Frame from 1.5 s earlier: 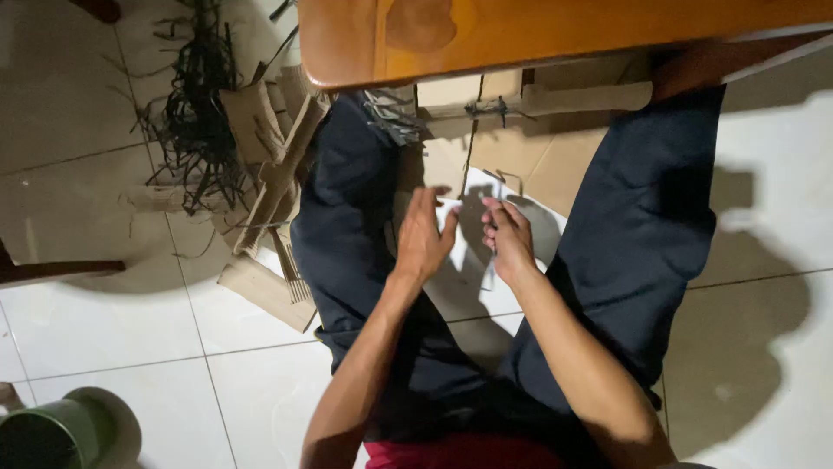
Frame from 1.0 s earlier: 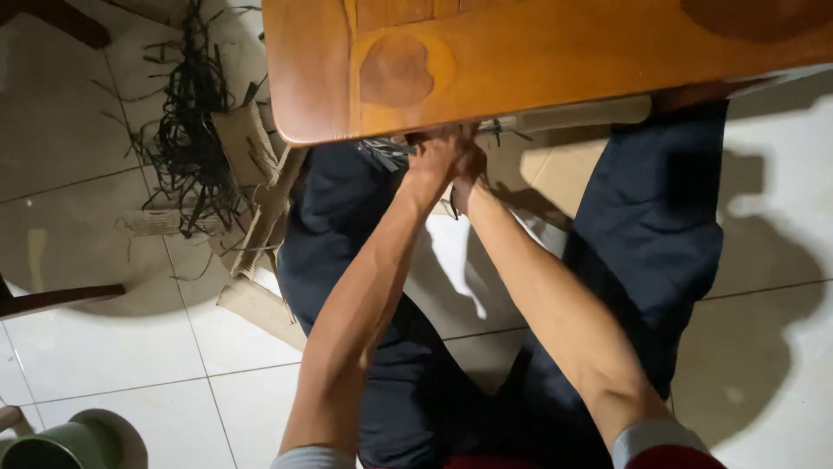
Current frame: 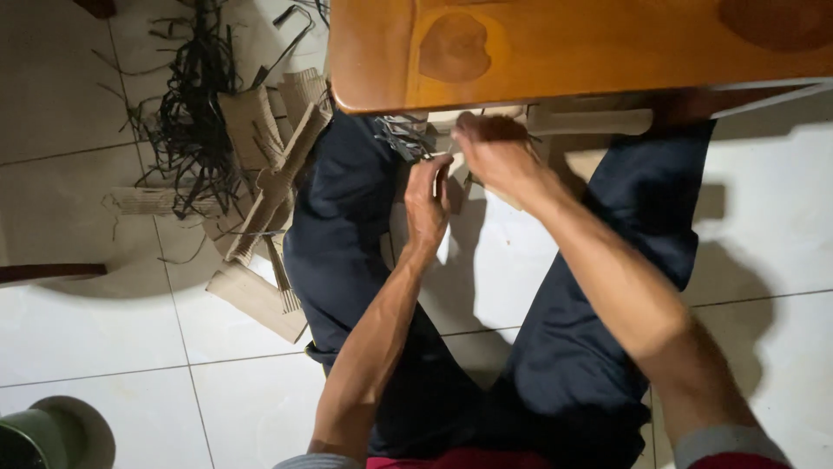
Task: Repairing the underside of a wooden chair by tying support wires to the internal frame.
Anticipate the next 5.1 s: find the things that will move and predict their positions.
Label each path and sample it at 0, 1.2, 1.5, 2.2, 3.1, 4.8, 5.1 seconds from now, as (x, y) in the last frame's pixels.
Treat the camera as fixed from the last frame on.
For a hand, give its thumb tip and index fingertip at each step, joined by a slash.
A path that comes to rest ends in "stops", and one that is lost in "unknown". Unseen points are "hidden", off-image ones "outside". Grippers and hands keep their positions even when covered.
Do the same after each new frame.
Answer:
left hand: (445, 170)/(451, 157) (459, 170)/(465, 147) (457, 165)/(455, 160) (458, 163)/(448, 142) (456, 150)/(458, 159) (444, 161)/(443, 162) (449, 161)/(449, 162)
right hand: (460, 140)/(471, 136) (538, 128)/(517, 114) (514, 135)/(501, 145) (466, 161)/(458, 165) (468, 180)/(463, 190) (504, 102)/(496, 92) (504, 98)/(498, 87)

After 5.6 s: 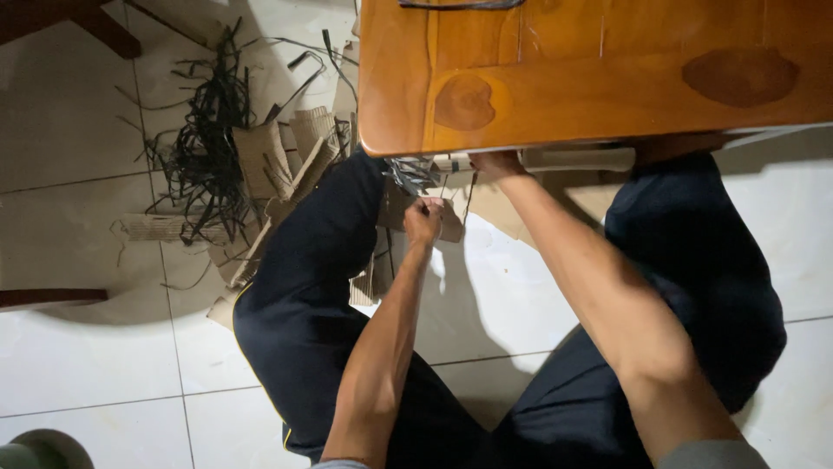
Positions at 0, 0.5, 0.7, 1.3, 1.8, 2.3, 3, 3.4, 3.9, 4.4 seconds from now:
dark plastic tie strip: (442, 185) (448, 193) (450, 196) (459, 208) (456, 206) (464, 198) stops
left hand: (438, 203)/(438, 204) (447, 225)/(450, 225) (434, 222)/(434, 224) (454, 241)/(461, 240) (448, 235)/(454, 237) (461, 228)/(465, 232) (459, 219)/(460, 205) (460, 206)/(454, 213) (439, 203)/(445, 202) (445, 210)/(451, 210)
right hand: (535, 162)/(535, 152) (492, 158)/(495, 151) (476, 153)/(479, 148) (473, 194)/(467, 197) (471, 209)/(462, 205) (467, 206)/(458, 203) (467, 218)/(462, 216) (472, 214)/(472, 219) (478, 202)/(484, 201) (475, 179)/(495, 166)

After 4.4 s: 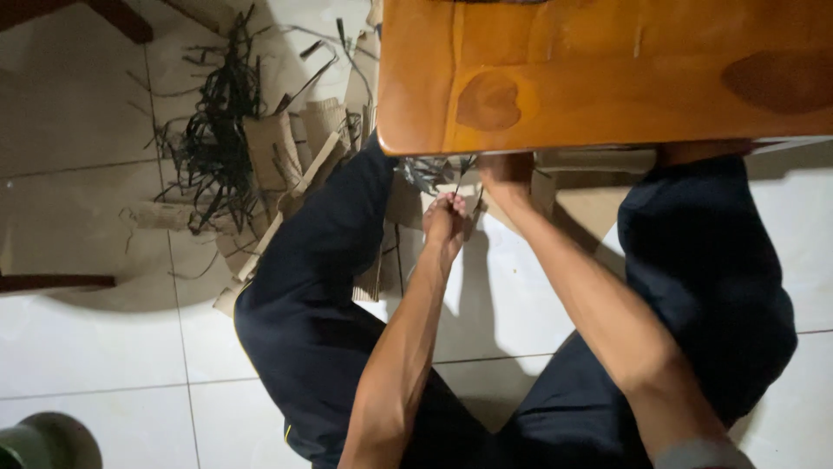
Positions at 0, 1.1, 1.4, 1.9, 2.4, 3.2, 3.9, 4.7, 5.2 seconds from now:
wooden chair: (603, 74) (603, 74) (603, 74) (603, 74) (603, 74) (603, 74) (603, 74) (603, 74) (692, 76)
dark plastic tie strip: (459, 180) (465, 187) (465, 186) (462, 185) (460, 188) (470, 191) (468, 179) (473, 154) (473, 154)
left hand: (446, 193)/(452, 193) (462, 195)/(463, 197) (460, 191)/(463, 194) (456, 193)/(456, 199) (464, 195)/(456, 196) (464, 190)/(466, 195) (444, 188)/(445, 195) (429, 239)/(400, 210) (456, 139)/(438, 127)
right hand: (478, 161)/(499, 149) (466, 183)/(473, 180) (472, 194)/(478, 192) (474, 186)/(471, 182) (471, 190)/(471, 187) (485, 194)/(482, 187) (485, 183)/(497, 182) (789, 132)/outside (772, 128)/(785, 142)

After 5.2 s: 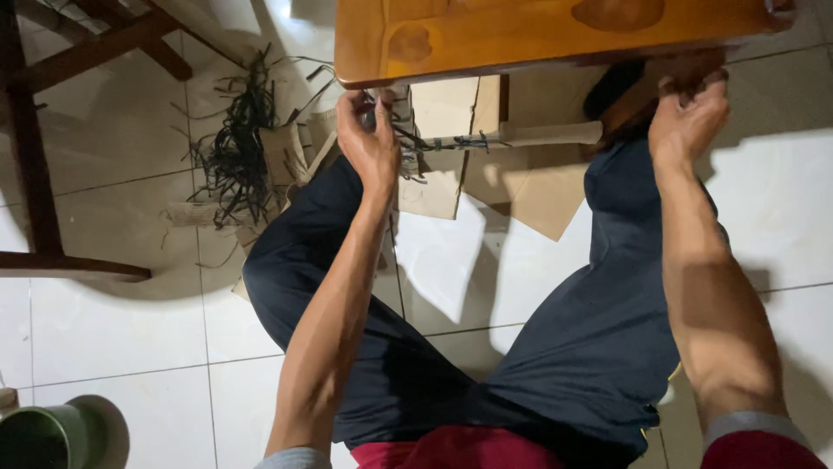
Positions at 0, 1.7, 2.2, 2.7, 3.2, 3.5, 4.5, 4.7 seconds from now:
wooden chair: (553, 42) (512, 50) stops
dark plastic tie strip: hidden hidden (457, 241) (494, 159) (495, 163) (488, 182) (498, 213) (498, 206)
left hand: (382, 103)/(367, 95) (439, 237)/(438, 225) (452, 223)/(466, 222) (471, 189)/(473, 181) (489, 176)/(494, 176) (488, 191)/(492, 196) (511, 165)/(498, 177) (511, 163)/(502, 173)
right hand: (680, 94)/(691, 103) outside (468, 249)/(464, 247) (528, 137)/(533, 134) (501, 150)/(507, 148) (503, 169)/(502, 175) (498, 218)/(492, 218) (501, 212)/(496, 213)

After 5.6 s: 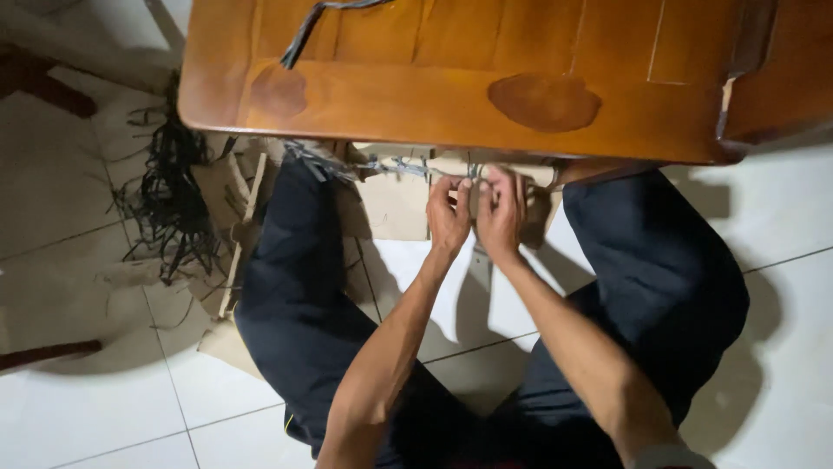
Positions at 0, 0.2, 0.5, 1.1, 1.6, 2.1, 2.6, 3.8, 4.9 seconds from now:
dark plastic tie strip: (472, 176) (467, 171) (456, 184) (460, 192) (471, 179) (469, 180) (470, 182) (462, 185) (470, 169)
left hand: (468, 179)/(466, 184) (465, 181)/(466, 188) (435, 206)/(436, 219) (461, 224)/(465, 233) (458, 177)/(461, 185) (469, 195)/(467, 191) (465, 191)/(465, 199) (456, 207)/(455, 209) (462, 171)/(466, 162)
right hand: (481, 186)/(481, 179) (475, 181)/(468, 178) (471, 168)/(476, 161) (478, 180)/(469, 175) (480, 191)/(483, 196) (479, 191)/(473, 190) (476, 192)/(473, 198) (463, 195)/(458, 190) (477, 174)/(478, 173)

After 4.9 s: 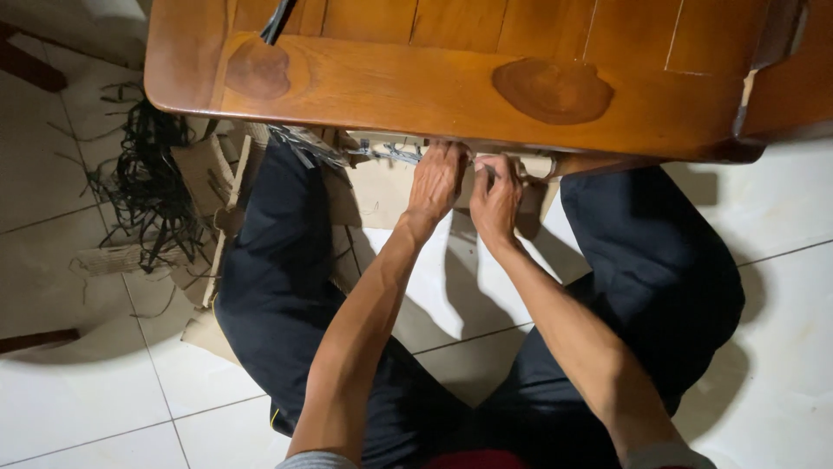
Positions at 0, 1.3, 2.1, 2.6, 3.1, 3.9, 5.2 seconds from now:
left hand: (463, 162)/(466, 153) (469, 169)/(465, 163) (458, 158)/(455, 146) (499, 247)/(524, 236) outside (444, 367)/(460, 345) (497, 178)/(504, 189)
right hand: (478, 166)/(479, 165) (470, 167)/(470, 164) (477, 181)/(473, 177) (470, 230)/(470, 214) outside (791, 98)/outside (512, 154)/(513, 166)

